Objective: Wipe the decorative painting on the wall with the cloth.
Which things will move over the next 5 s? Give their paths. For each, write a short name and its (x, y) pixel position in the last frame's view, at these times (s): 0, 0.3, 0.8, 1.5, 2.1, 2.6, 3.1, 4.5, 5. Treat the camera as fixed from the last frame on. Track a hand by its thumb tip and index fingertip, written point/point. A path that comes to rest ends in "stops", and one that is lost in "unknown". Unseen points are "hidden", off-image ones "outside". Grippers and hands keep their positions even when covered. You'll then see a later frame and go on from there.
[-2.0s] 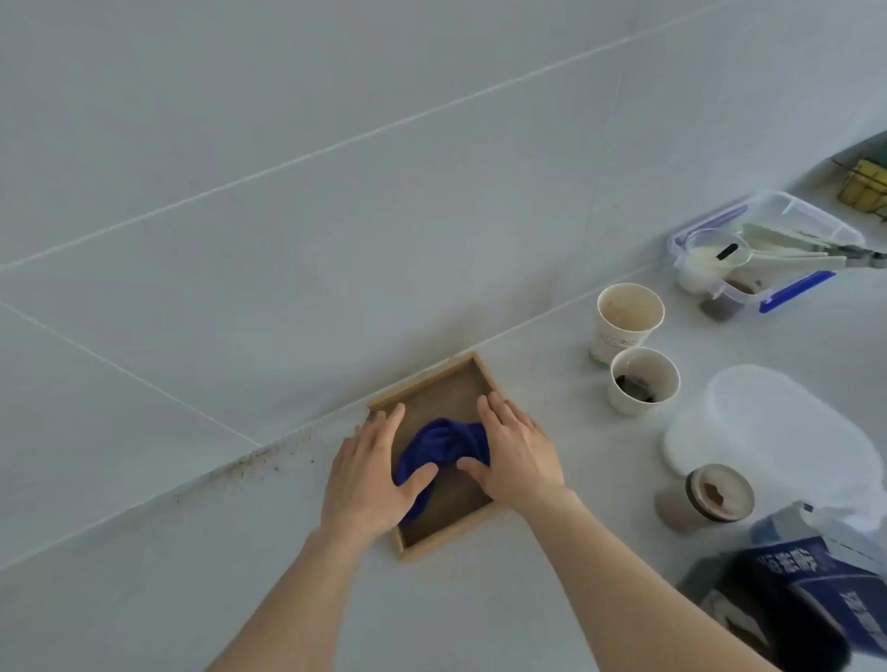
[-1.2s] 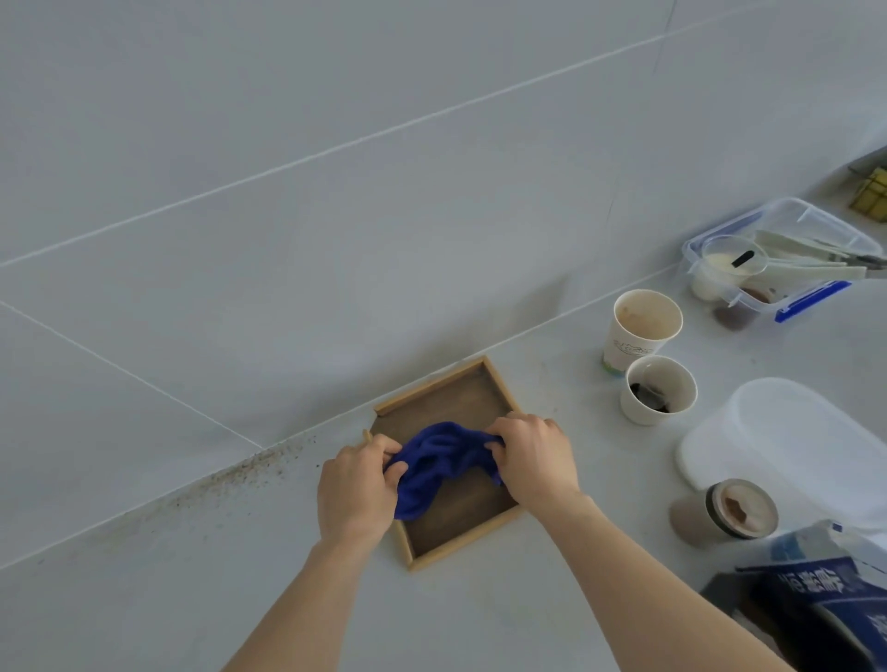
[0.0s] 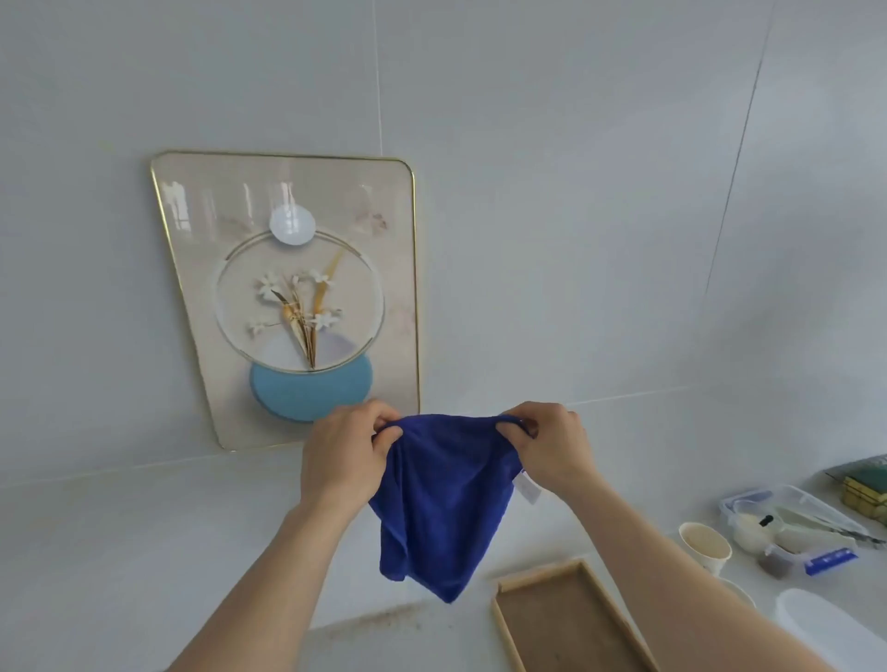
blue cloth: (443, 496) (375, 464) (372, 440) (413, 419) (402, 374) (390, 367) (401, 401) (370, 291) (373, 297)
left hand: (394, 422)/(398, 419) (320, 388)/(323, 380) (349, 341)/(356, 335) (347, 328)/(354, 319) (357, 299)/(342, 257) (357, 300)/(341, 256) (356, 300)/(341, 256) (353, 300)/(332, 258) (354, 299)/(333, 258)
right hand: (507, 427)/(496, 430) (453, 392)/(443, 398) (410, 327)/(381, 332) (426, 352)/(422, 304) (389, 286)/(384, 258) (385, 294)/(388, 262) (407, 353)/(390, 334) (338, 187)/(359, 140) (356, 199)/(346, 162)

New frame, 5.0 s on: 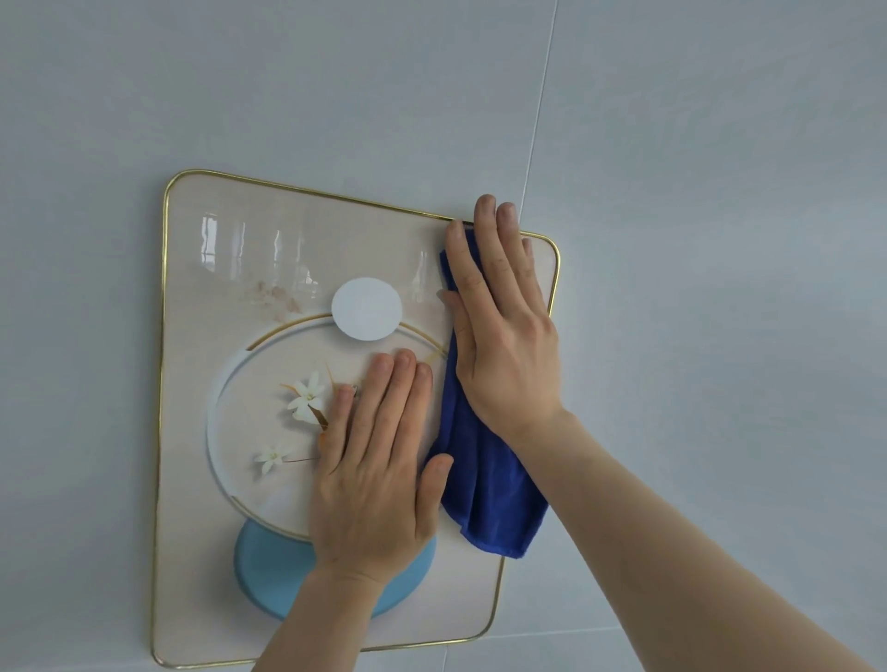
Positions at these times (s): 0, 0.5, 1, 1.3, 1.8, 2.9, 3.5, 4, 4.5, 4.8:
blue cloth: (480, 450) (488, 474) (503, 506) (524, 555) (507, 609) (259, 450) (266, 479) (274, 494) (280, 511) (288, 530)
left hand: (436, 438)/(412, 364) (431, 439)/(412, 365) (428, 439)/(411, 366) (431, 440)/(411, 365) (316, 415)/(283, 327) (203, 320)/(178, 236) (205, 325)/(169, 236) (198, 321)/(165, 233) stops
right hand: (467, 284)/(466, 228) (495, 315)/(462, 268) (536, 365)/(503, 314) (558, 412)/(514, 371) (538, 421)/(511, 351) (256, 253)/(234, 189) (237, 296)/(199, 228) (239, 311)/(201, 264) (233, 331)/(220, 283) (234, 361)/(236, 308)

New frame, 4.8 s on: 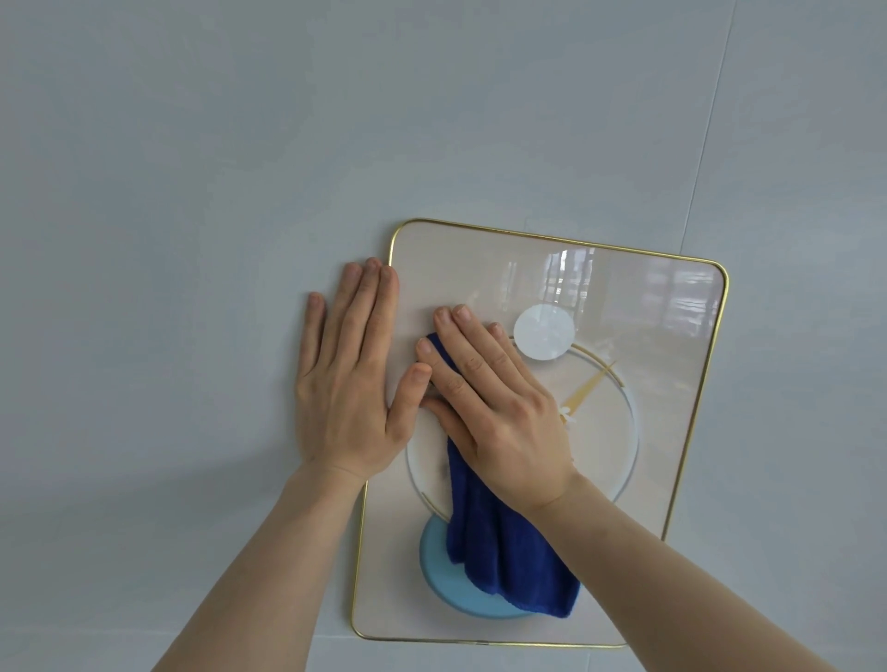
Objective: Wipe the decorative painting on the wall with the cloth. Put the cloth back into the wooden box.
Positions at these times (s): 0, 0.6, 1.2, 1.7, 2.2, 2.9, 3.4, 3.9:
blue cloth: (496, 529) (529, 588) outside outside outside outside outside outside
left hand: (418, 347)/(379, 271) (421, 349)/(380, 271) (442, 357)/(385, 282) outside outside outside outside outside
right hand: (431, 379)/(436, 333) (519, 448)/(480, 418) (747, 617)/(682, 547) (735, 594)/(736, 560) outside outside outside outside

